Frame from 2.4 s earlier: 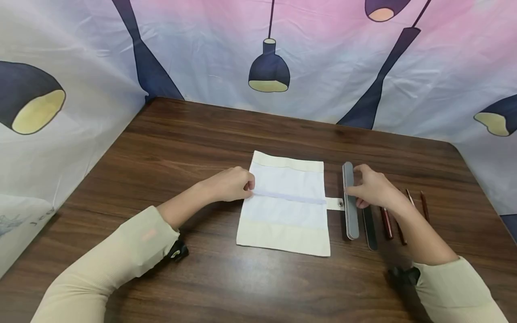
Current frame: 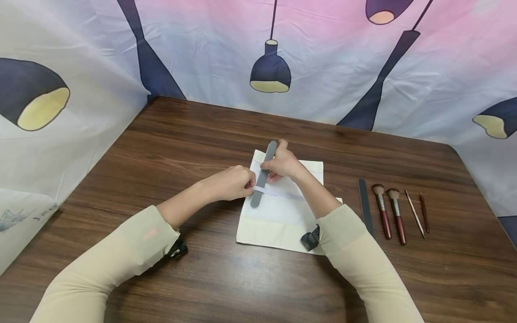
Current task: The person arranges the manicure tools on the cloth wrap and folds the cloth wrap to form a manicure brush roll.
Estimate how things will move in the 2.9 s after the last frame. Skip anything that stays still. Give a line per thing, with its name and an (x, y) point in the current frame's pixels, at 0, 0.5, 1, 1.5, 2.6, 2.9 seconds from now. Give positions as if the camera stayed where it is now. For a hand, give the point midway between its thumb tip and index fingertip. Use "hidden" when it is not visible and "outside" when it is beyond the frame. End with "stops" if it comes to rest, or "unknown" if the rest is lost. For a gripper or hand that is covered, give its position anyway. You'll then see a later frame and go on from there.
grey nail file: (263, 174) (261, 183) (258, 190) stops
left hand: (245, 191) (245, 190) (243, 191) (249, 188) (263, 197) (263, 197)
right hand: (263, 154) (259, 161) (257, 167) (261, 163) (361, 197) (360, 198)

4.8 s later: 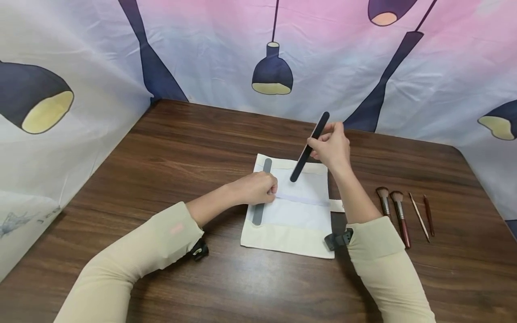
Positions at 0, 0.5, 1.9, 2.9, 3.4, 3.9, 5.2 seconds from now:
black nail file: (309, 147) (293, 156) (281, 191) (282, 197) stops
left hand: (265, 196) (265, 196) (266, 197) (266, 198) (267, 199) (268, 200) (282, 202)
right hand: (310, 133) (292, 143) (277, 176) (280, 188) (282, 185) (348, 191) (380, 203)

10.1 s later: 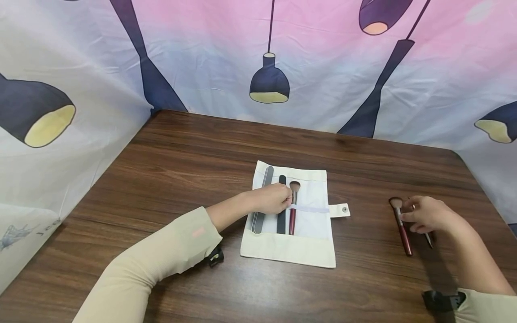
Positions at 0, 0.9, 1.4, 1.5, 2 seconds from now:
red-handled brush: (401, 225) (395, 221) (364, 187) (358, 182) (336, 172)
left hand: (282, 205) (286, 203) (291, 211) stops
right hand: (397, 212) (388, 205) (364, 174) (359, 171) (338, 163)

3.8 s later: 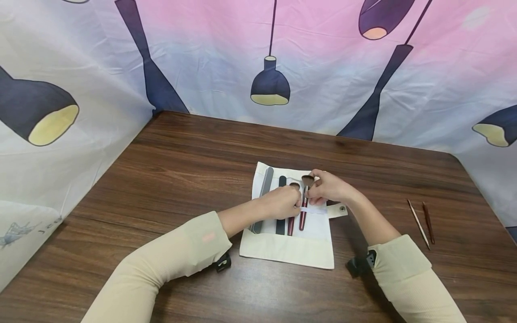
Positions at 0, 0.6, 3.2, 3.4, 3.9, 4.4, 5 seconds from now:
silver cuticle pusher: (418, 224) (418, 224) hidden (400, 212) (364, 189) (342, 173) (320, 185)
left hand: (290, 211) (292, 210) (291, 211) (293, 211) (298, 212) stops

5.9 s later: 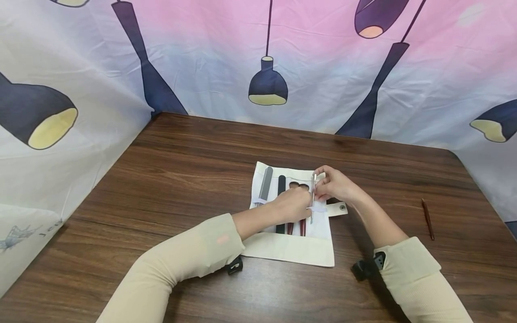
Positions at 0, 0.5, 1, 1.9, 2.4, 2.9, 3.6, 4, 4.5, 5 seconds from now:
silver cuticle pusher: (313, 198) (313, 207) (314, 211) (309, 220) stops
thin dark red manicure tool: (428, 220) (428, 220) (428, 220) (428, 220) (425, 218) (424, 217) (368, 177) (337, 180) (326, 189) (323, 195)
right hand: (309, 183) (309, 193) (308, 193) unknown

